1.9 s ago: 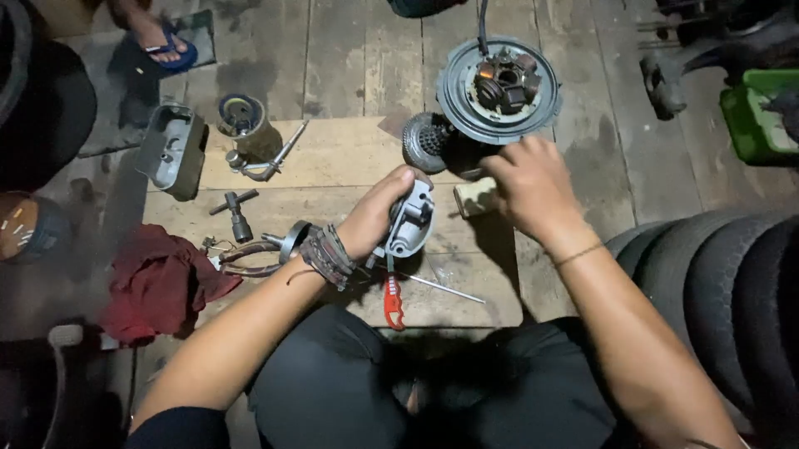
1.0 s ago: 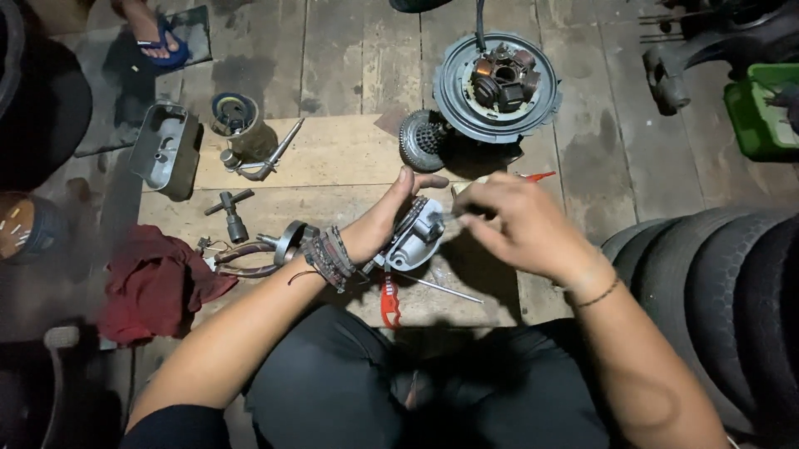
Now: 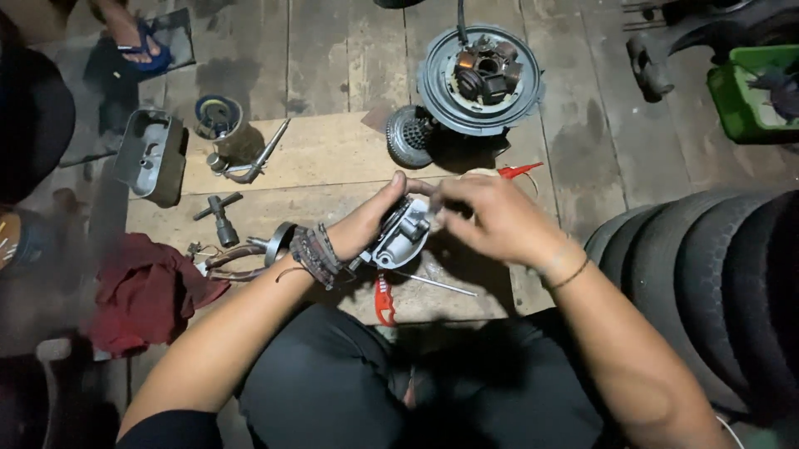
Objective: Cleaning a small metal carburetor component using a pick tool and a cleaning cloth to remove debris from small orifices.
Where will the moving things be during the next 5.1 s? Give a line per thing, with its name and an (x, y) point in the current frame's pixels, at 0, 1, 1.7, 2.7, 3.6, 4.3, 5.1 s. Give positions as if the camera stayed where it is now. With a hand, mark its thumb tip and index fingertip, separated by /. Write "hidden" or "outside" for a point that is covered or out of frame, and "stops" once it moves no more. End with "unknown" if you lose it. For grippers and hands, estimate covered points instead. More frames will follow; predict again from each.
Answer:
gray metal carburetor component: (402, 233) (390, 214) (395, 215) (386, 195) (384, 193) (384, 195) (355, 184)
thin metal pick brush: (447, 210) (479, 186) (471, 167) (464, 173) (466, 169) (460, 177) (451, 187)
left hand: (404, 169)/(442, 184) (388, 169)/(408, 163) (391, 165)/(415, 161) (374, 153)/(401, 150) (365, 152)/(386, 144) (362, 158)/(392, 148) (314, 155)/(351, 134)
right hand: (443, 221)/(431, 200) (478, 190)/(473, 182) (478, 176)/(476, 163) (466, 176)/(464, 169) (475, 168)/(468, 175) (457, 199)/(456, 201) (465, 191)/(450, 169)

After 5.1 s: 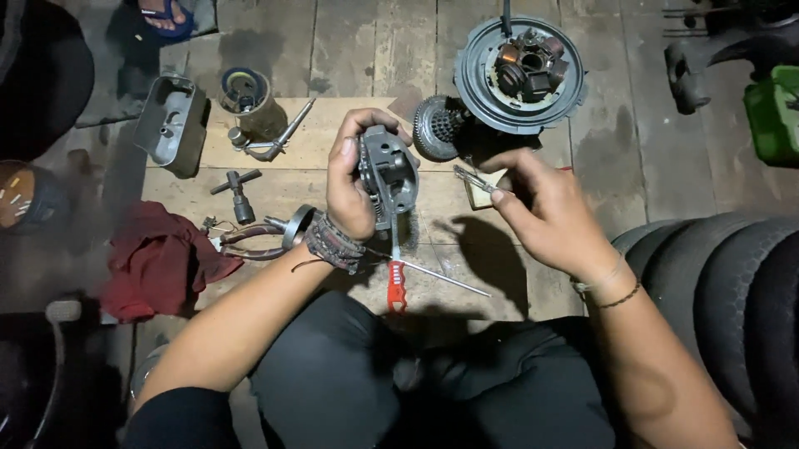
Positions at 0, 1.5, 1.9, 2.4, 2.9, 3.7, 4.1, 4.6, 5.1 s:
gray metal carburetor component: (388, 175) (415, 183) (429, 195) (424, 192) (425, 197) (422, 189) (426, 190) (430, 191) (433, 187)
thin metal pick brush: (484, 186) (445, 219) (435, 220) (436, 220) (440, 215) (429, 212) (439, 209) (461, 194) (496, 186)
left hand: (350, 140)/(388, 121) (391, 143)/(418, 133) (425, 161)/(451, 160) (409, 158)/(438, 150) (413, 162)/(442, 155) (408, 152)/(431, 147) (416, 151)/(435, 144) (413, 148)/(428, 141) (417, 142)/(436, 145)
right hand: (499, 191)/(485, 167) (437, 222)/(430, 205) (440, 233)/(431, 223) (450, 232)/(438, 221) (448, 234)/(445, 216) (436, 225)/(430, 212) (446, 218)/(439, 209) (471, 204)/(472, 195) (499, 185)/(489, 190)

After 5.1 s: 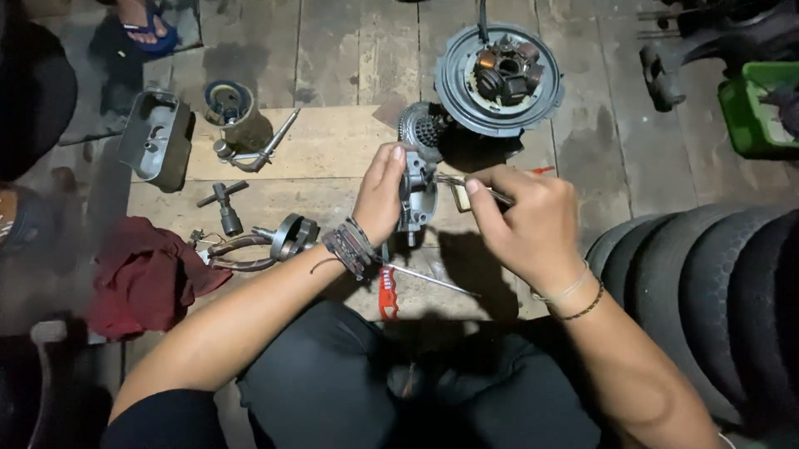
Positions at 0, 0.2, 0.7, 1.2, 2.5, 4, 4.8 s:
gray metal carburetor component: (417, 191) (416, 200) (405, 200) (413, 212) (408, 194) (409, 203) (413, 206)
thin metal pick brush: (477, 187) (453, 199) (463, 193) (486, 191) (480, 186) (444, 206) (453, 213)
left hand: (399, 148)/(418, 150) (401, 152)/(423, 153) (391, 157)/(413, 164) (407, 162)/(431, 183) (397, 147)/(424, 165) (399, 155)/(420, 165) (398, 148)/(433, 180)
right hand: (479, 186)/(470, 191) (449, 201)/(444, 197) (457, 198)/(453, 184) (477, 195)/(470, 183) (478, 190)/(475, 183) (449, 209)/(449, 202) (448, 217)/(447, 215)

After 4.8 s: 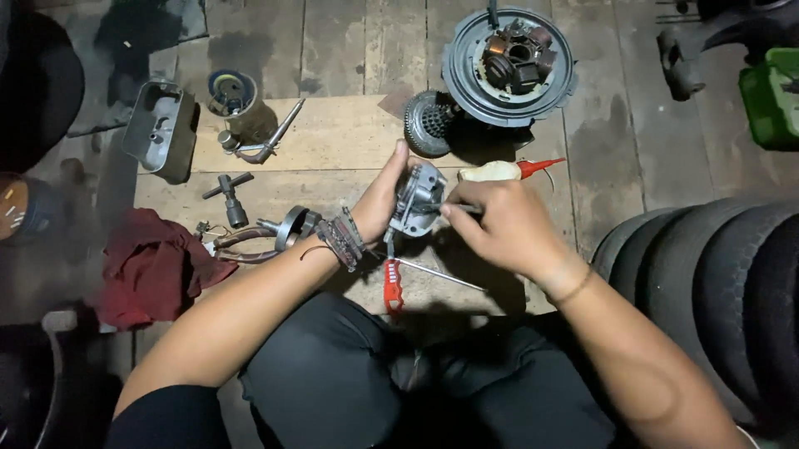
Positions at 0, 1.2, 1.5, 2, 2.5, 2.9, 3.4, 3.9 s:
gray metal carburetor component: (418, 200) (432, 201) (428, 199) (419, 188) (421, 186) (425, 190) (405, 183) (416, 196)
thin metal pick brush: (459, 207) (478, 156) (466, 163) (450, 173) (454, 168) (459, 163) (507, 138) (481, 184)
left hand: (403, 140)/(439, 173) (423, 160)/(450, 152) (402, 163)/(436, 154) (387, 146)/(408, 133) (392, 144)/(411, 137) (405, 144)/(424, 141) (383, 140)/(410, 140) (390, 141)/(429, 157)
right hand: (455, 211)/(454, 209) (462, 169)/(462, 132) (450, 181)/(444, 146) (431, 196)/(451, 143) (427, 196)/(457, 142) (427, 194)/(460, 140) (489, 166)/(505, 107) (486, 180)/(463, 174)

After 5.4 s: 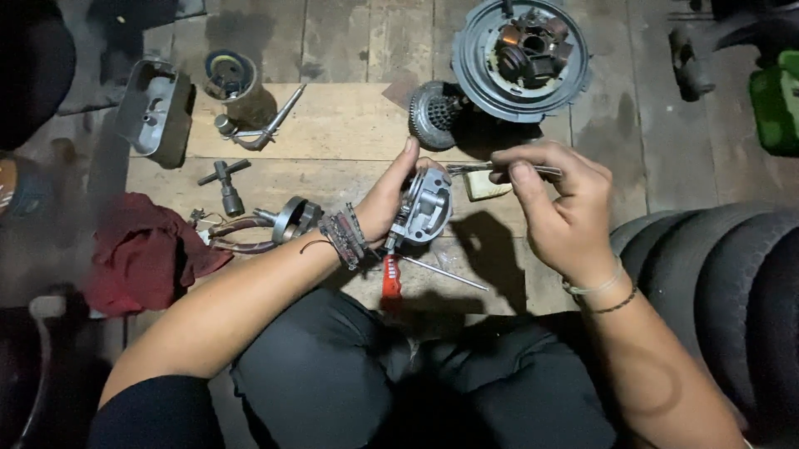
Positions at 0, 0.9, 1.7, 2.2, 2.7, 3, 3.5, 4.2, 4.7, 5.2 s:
gray metal carburetor component: (423, 206) (420, 214) (412, 203) (415, 203) (415, 201) (409, 200) (416, 215) (403, 204) (403, 195) (404, 203)
thin metal pick brush: (502, 167) (525, 159) (488, 185) (470, 196) (475, 174) (473, 184) (512, 181) (485, 198) (537, 172) (522, 192)
left hand: (412, 137)/(447, 181) (419, 155)/(449, 186) (395, 139)/(434, 170) (407, 139)/(438, 180) (409, 140)/(434, 181) (404, 137)/(434, 180) (431, 165)/(445, 185) (405, 141)/(433, 175) (400, 131)/(425, 163) (402, 136)/(431, 175)
right hand: (516, 161)/(498, 160) (526, 156)/(518, 155) (495, 179)/(479, 184) (467, 199)/(457, 195) (476, 174)/(462, 168) (476, 187)/(458, 179) (496, 177)/(501, 177) (482, 195)/(472, 196) (533, 169)/(515, 165) (510, 189)/(501, 193)

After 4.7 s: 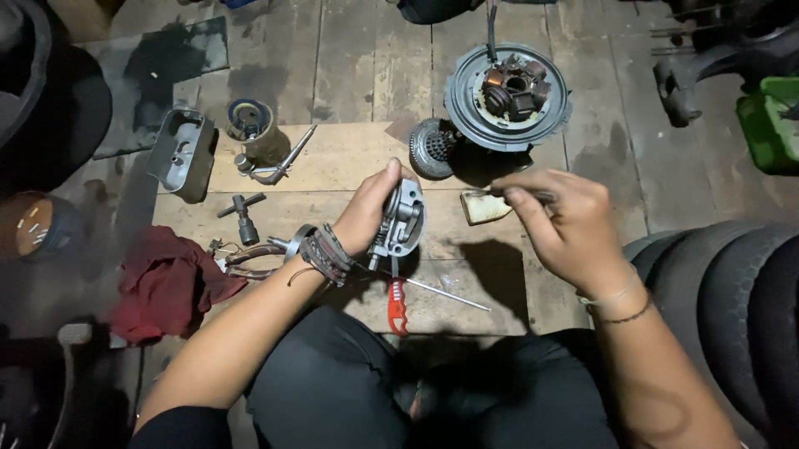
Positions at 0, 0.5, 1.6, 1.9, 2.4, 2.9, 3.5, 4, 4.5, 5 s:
gray metal carburetor component: (399, 220) (401, 226) (416, 230) (423, 227) (408, 215) (415, 215) (403, 198) (396, 205) (421, 201) (417, 221)
thin metal pick brush: (514, 192) (504, 211) (496, 201) (533, 189) (499, 212) (507, 223) (485, 255) (505, 241) (520, 186) (504, 217)
left hand: (394, 163)/(419, 190) (397, 166)/(425, 201) (410, 186)/(428, 191) (425, 189)/(431, 183) (406, 175)/(412, 182) (416, 177)/(416, 181) (388, 159)/(393, 164) (380, 168)/(393, 169) (403, 166)/(407, 170) (410, 171)/(403, 195)
right hand: (511, 190)/(495, 187) (493, 208)/(486, 213) (490, 201)/(477, 201) (542, 172)/(522, 179) (492, 209)/(488, 207) (505, 214)/(484, 215) (467, 246)/(453, 241) (499, 228)/(479, 231) (530, 174)/(512, 176) (495, 209)/(477, 209)

